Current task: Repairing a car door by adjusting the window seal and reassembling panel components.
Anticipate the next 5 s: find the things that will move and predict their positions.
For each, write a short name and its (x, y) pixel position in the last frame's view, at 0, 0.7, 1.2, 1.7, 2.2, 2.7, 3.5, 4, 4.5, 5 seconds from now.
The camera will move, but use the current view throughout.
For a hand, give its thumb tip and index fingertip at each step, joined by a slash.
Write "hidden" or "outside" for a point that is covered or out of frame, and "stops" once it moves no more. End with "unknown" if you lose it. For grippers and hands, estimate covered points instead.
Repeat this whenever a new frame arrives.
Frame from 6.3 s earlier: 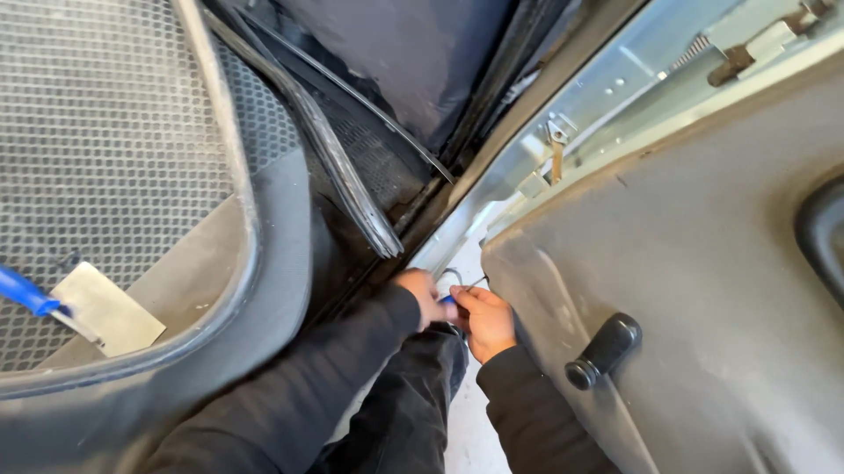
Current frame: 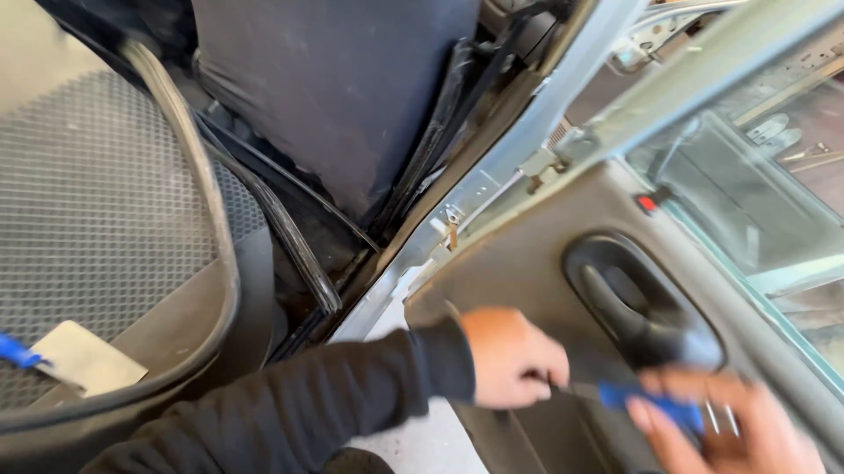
small blue-handled screwdriver: (630, 399) (430, 189) (458, 250) (491, 323) (396, 198) (392, 236) (402, 236) (415, 237) stops
small dark screw: hidden hidden hidden hidden hidden hidden (448, 280) (426, 273) stops
left hand: (541, 391)/(554, 383) (453, 259)/(453, 262) (482, 350)/(475, 354) (477, 327)/(476, 323) (431, 262)/(432, 254) (429, 275)/(428, 270) (445, 277)/(443, 272) (441, 261)/(437, 265) (433, 260)/(427, 262) (440, 298)/(436, 282)
right hand: (641, 400)/(674, 380) (423, 197)/(428, 169) unknown

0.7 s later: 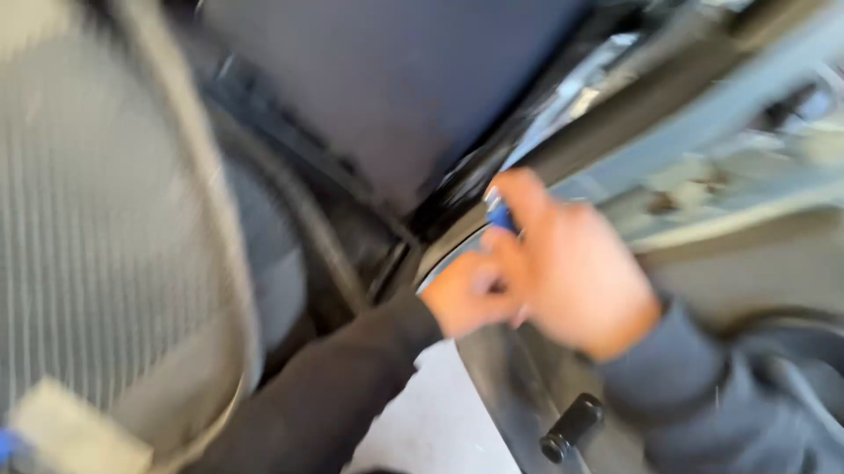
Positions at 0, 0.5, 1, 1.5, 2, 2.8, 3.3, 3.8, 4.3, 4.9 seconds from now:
small blue-handled screwdriver: (502, 220) (542, 315) (590, 430) (449, 219) (435, 255) (449, 259) (465, 260) stops
small dark screw: hidden hidden hidden hidden hidden (502, 310) (479, 312) (480, 310) (481, 316) (482, 319)
left hand: (524, 310)/(523, 312) (567, 451)/(554, 448) (565, 425)/(560, 413) (483, 290)/(484, 279) (473, 295)/(472, 288) (498, 306)/(495, 299) (497, 292)/(490, 294) (487, 291)/(479, 290) (493, 336)/(487, 313) (494, 331)/(484, 308)

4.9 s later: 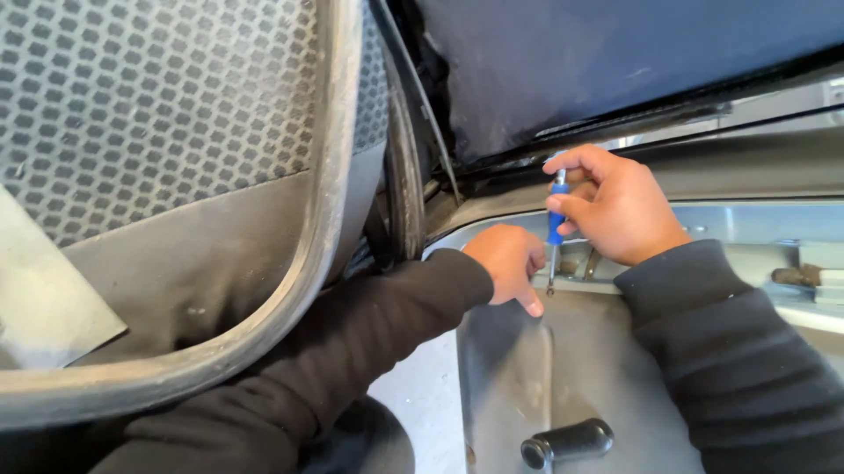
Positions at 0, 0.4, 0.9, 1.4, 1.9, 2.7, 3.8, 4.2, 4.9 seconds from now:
left hand: (544, 307)/(540, 278) (570, 237)/(548, 241) (565, 232)/(549, 231) (572, 234)/(556, 231) (566, 238)/(559, 243) (558, 231)/(553, 239) (560, 230)/(554, 235) (560, 234)/(548, 245) (562, 237)/(564, 243)
right hand: (548, 204)/(543, 177) (549, 194)/(547, 167) (538, 199)/(550, 177) (543, 193)/(553, 177) (534, 199)/(549, 178) (532, 193)/(526, 175) (540, 191)/(538, 183) (537, 193)/(554, 181) (540, 194)/(546, 194)

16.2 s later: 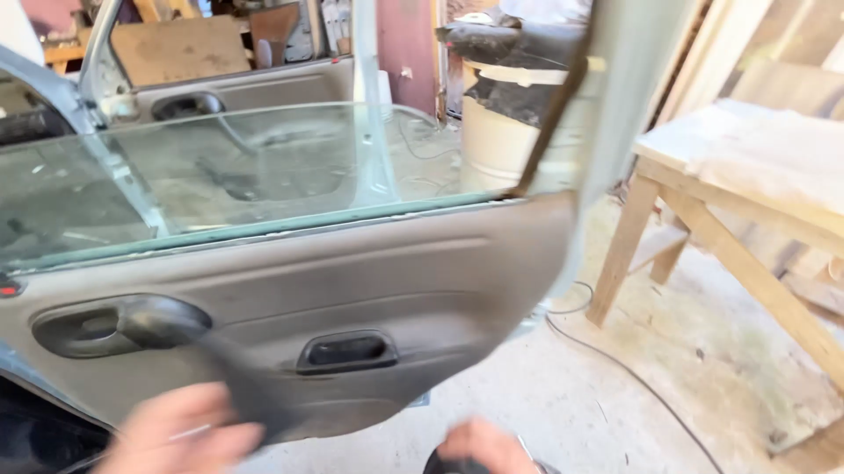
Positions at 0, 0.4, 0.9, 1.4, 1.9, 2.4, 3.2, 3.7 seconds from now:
black triangular trim piece: (248, 388) (548, 393) (581, 382) (570, 355) (563, 352) (532, 366) outside outside
left hand: (276, 441)/(280, 422) (557, 455)/(574, 418) (568, 383)/(578, 346) (553, 347)/(559, 318) (543, 345)/(548, 321) (500, 363)/(481, 368) outside outside
right hand: outside/(483, 438) (587, 428)/(591, 405) (601, 383)/(615, 370) (597, 347)/(613, 339) (584, 354)/(600, 342) (557, 375)/(565, 373) unknown

